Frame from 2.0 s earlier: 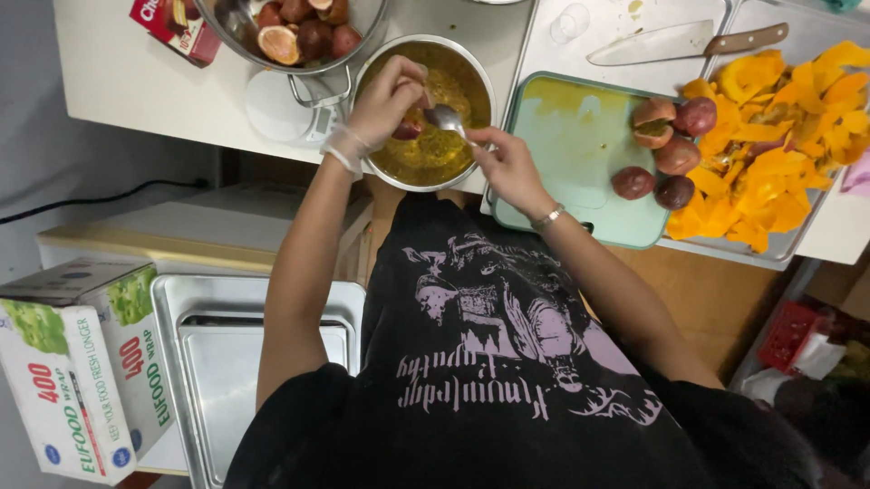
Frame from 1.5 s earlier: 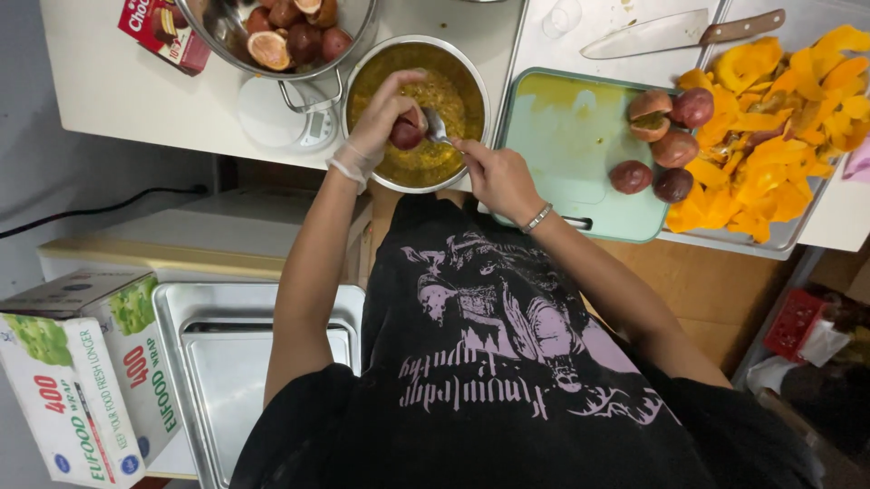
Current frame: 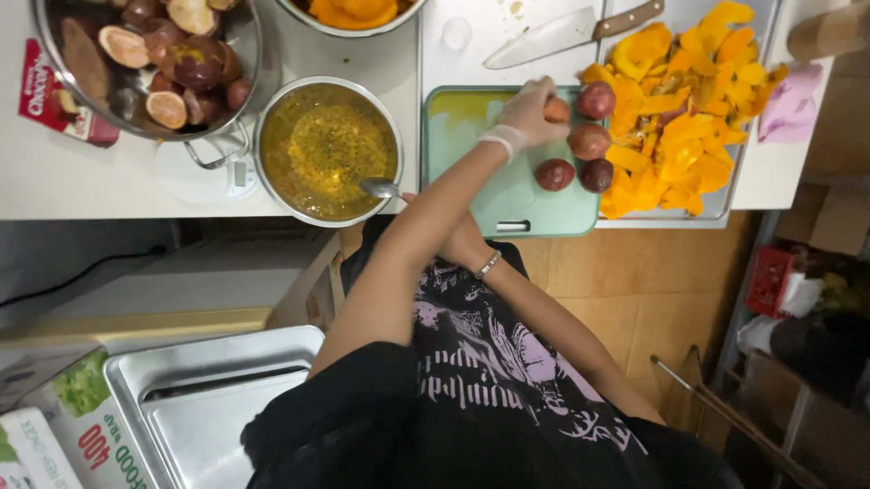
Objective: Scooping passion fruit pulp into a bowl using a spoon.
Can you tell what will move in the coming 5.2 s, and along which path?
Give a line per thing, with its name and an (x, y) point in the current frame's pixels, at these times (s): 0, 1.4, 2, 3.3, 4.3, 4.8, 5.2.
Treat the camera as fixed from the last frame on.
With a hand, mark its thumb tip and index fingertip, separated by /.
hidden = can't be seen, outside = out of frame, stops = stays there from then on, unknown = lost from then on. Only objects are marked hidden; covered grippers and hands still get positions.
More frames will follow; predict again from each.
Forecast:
metal spoon: (385, 189) (341, 158) (340, 166) (352, 191) (348, 196) (341, 201) (360, 192)
orange-brown cut passion fruit: (553, 111) (323, 185) (309, 180) (303, 182) (313, 178) (312, 182) (310, 189)
left hand: (562, 127)/(561, 93) (313, 142)/(337, 135) (308, 135)/(328, 129) (344, 152)/(338, 136) (356, 151)/(351, 141) (342, 144)/(347, 144) (341, 147)/(336, 144)
right hand: (416, 226)/(406, 194) (379, 187)/(362, 166) (379, 189)/(360, 172) (385, 202)/(363, 192) (388, 212)/(365, 199) (375, 218)/(356, 207) (384, 204)/(376, 199)

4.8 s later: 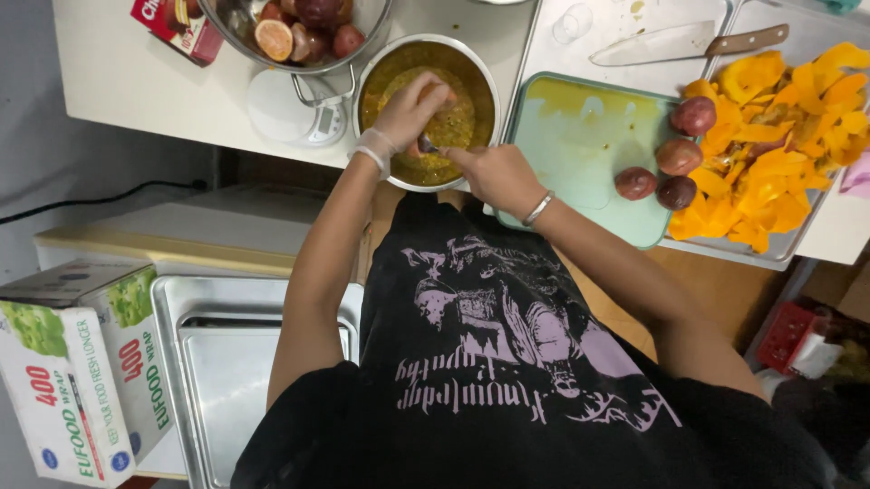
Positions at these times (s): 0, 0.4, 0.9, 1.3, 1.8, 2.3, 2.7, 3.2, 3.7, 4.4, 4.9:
metal spoon: (432, 147) (452, 142) (445, 141) (444, 142) (450, 132) (448, 130) (439, 117) (458, 120) (446, 120) (452, 124) (463, 120)
orange-brown cut passion fruit: (430, 111) (421, 121) (438, 102) (435, 107) (423, 111) (422, 113) (426, 107) (421, 105) (429, 103) (418, 106) (407, 106)
left hand: (445, 91)/(445, 94) (440, 95)/(432, 94) (453, 89)/(449, 80) (458, 94)/(452, 89) (432, 76)/(435, 92) (424, 75)/(436, 87) (418, 68)/(436, 78) (419, 70)/(430, 71) (431, 74)/(435, 73) (411, 67)/(427, 73) (394, 59)/(428, 78)
right hand: (462, 170)/(446, 156) (472, 158)/(466, 152) (470, 157)/(458, 146) (476, 166)/(456, 150) (477, 160)/(467, 148) (477, 158)/(467, 145) (472, 149)/(461, 133) (484, 147)/(471, 134) (475, 148)/(462, 135) (476, 155)/(466, 139) (487, 155)/(477, 135)

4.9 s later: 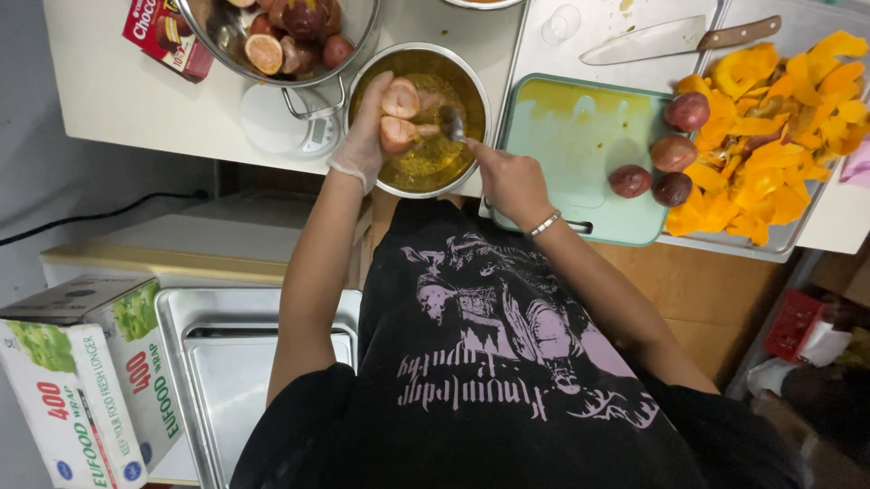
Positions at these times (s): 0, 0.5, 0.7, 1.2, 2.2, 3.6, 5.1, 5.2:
metal spoon: (455, 128) (463, 142) (455, 157) (450, 167) (434, 131) (429, 120) (428, 137) (437, 138)
orange-brown cut passion fruit: (398, 117) (318, 53) (293, 56) (293, 56) (293, 56) (293, 56) hidden hidden
dark red passion fruit: (629, 181) (629, 181) (629, 181) (629, 174) (420, 114) (414, 118) (406, 107) (419, 112)
left hand: (384, 70)/(419, 87) outside (407, 9)/outside (616, 181)/(626, 161) (401, 89)/(429, 88) (391, 95)/(417, 89) (396, 78)/(414, 75) (401, 79)/(419, 77)
right hand: (481, 161)/(469, 142) (483, 168)/(477, 152) (476, 183)/(469, 165) (472, 200)/(465, 173) (469, 158)/(460, 140) (463, 154)/(451, 134) (463, 165)/(450, 148) (465, 159)/(453, 142)

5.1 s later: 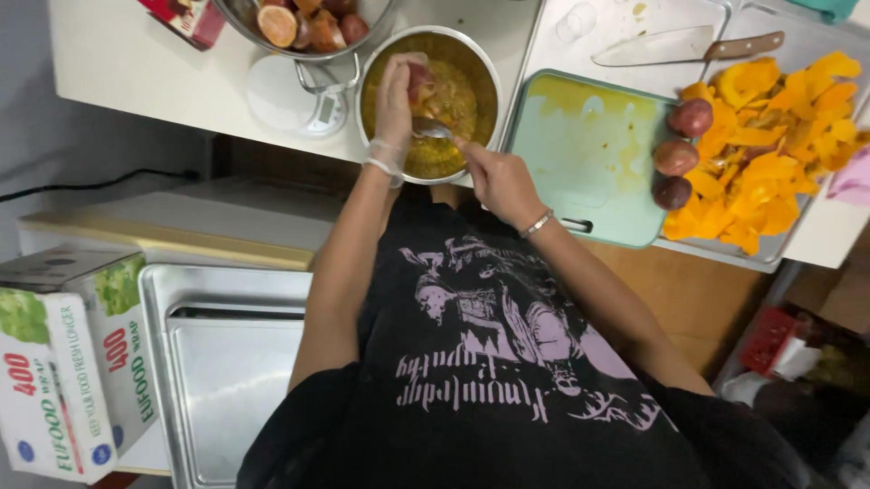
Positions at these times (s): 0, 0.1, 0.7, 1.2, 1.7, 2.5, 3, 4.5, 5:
metal spoon: (436, 130) (445, 131) (436, 142) (441, 144) (453, 133) (448, 137) (438, 146) (479, 154) (467, 150)
dark red passion fruit: (417, 98) (429, 104) (430, 99) (436, 118) (432, 117) (428, 105) (429, 104) (283, 27) (283, 27)
left hand: (407, 69)/(425, 68) (412, 71)/(429, 71) (426, 66)/(438, 71) (440, 90)/(444, 98) (431, 87)/(437, 97) (420, 70)/(435, 73) (420, 69)/(432, 76) outside (683, 128)/(710, 80)
right hand: (469, 161)/(457, 142) (472, 154)/(461, 137) (469, 160)/(459, 153) (481, 175)/(459, 155) (488, 167)/(469, 147) (473, 156)/(463, 147) (476, 173)/(458, 156) (498, 186)/(491, 165) (490, 190)/(479, 161)

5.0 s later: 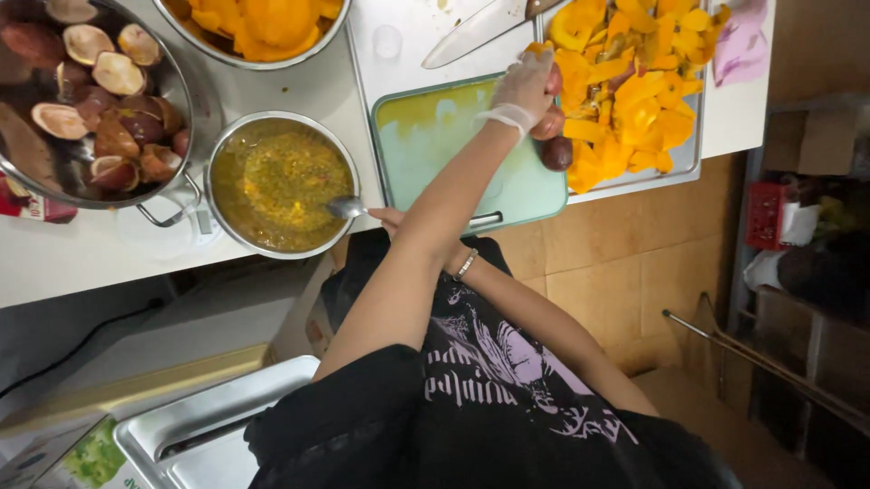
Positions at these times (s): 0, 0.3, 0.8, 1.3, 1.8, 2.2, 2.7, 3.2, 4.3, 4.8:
metal spoon: (351, 208) (358, 191) (366, 194) (351, 169) (323, 205) (305, 230) (303, 210) (304, 206) (305, 210) (306, 224)
pinkish purple passion fruit: (549, 80) (554, 82) (483, 94) (307, 199) (291, 208) (290, 207) (303, 200) (301, 199) (298, 194) (288, 196)
left hand: (547, 95)/(547, 44) (546, 98)/(561, 41) (495, 111)/(486, 76) (320, 213)/(296, 171) (281, 204)/(277, 177) (255, 192)/(286, 178) (264, 186)/(295, 169) (262, 183)/(287, 166) (267, 179)/(284, 166) (247, 181)/(270, 163)
right hand: (389, 234)/(368, 211) (395, 216)/(381, 198) (414, 216)/(407, 206) (396, 189)/(382, 176) (365, 217)/(350, 206) (347, 236)/(328, 226) (341, 219)/(322, 210) (342, 212)/(327, 204) (347, 221)/(333, 214) (346, 232)/(327, 226)

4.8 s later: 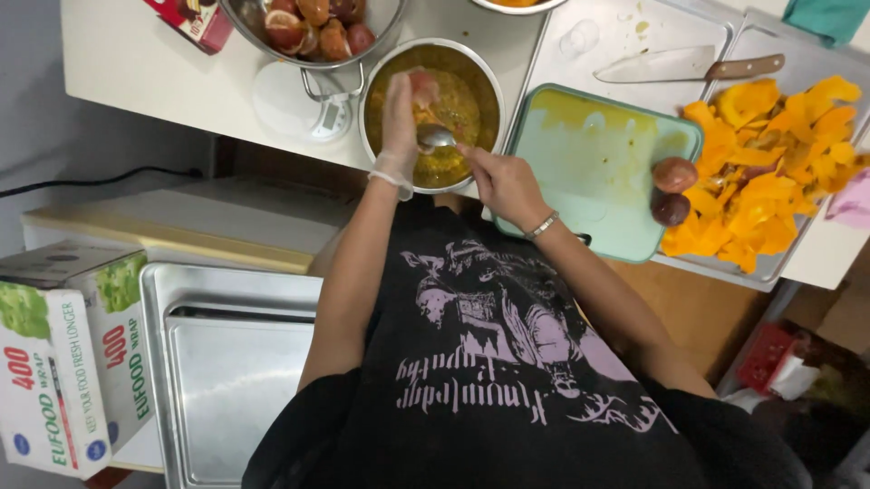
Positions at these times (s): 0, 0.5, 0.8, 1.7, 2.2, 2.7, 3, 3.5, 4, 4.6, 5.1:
metal spoon: (440, 139) (439, 143) (438, 139) (439, 146) (443, 141) (448, 136) (445, 142) (448, 137) (458, 137) (445, 133) (467, 120)
pinkish purple passion fruit: (424, 109) (428, 101) (435, 96) (424, 99) (435, 119) (429, 118) (429, 118) (426, 118) (408, 121) (419, 121) (405, 68)
left hand: (399, 76)/(421, 72) (413, 67)/(428, 65) (424, 69)/(435, 71) (412, 67)/(427, 65) (431, 81)/(442, 91) (429, 79)/(438, 90) (417, 71)/(432, 82) (422, 74)/(435, 82) (395, 74)/(432, 87) (412, 79)/(425, 83) (406, 56)/(399, 49)
right hand: (471, 163)/(458, 149) (470, 165)/(457, 149) (476, 166)/(458, 150) (473, 165)/(462, 154) (486, 173)/(462, 155) (488, 177)/(464, 153) (481, 175)/(461, 154) (481, 170)/(467, 153) (489, 168)/(475, 151) (477, 161)/(463, 143) (492, 152)/(485, 134)

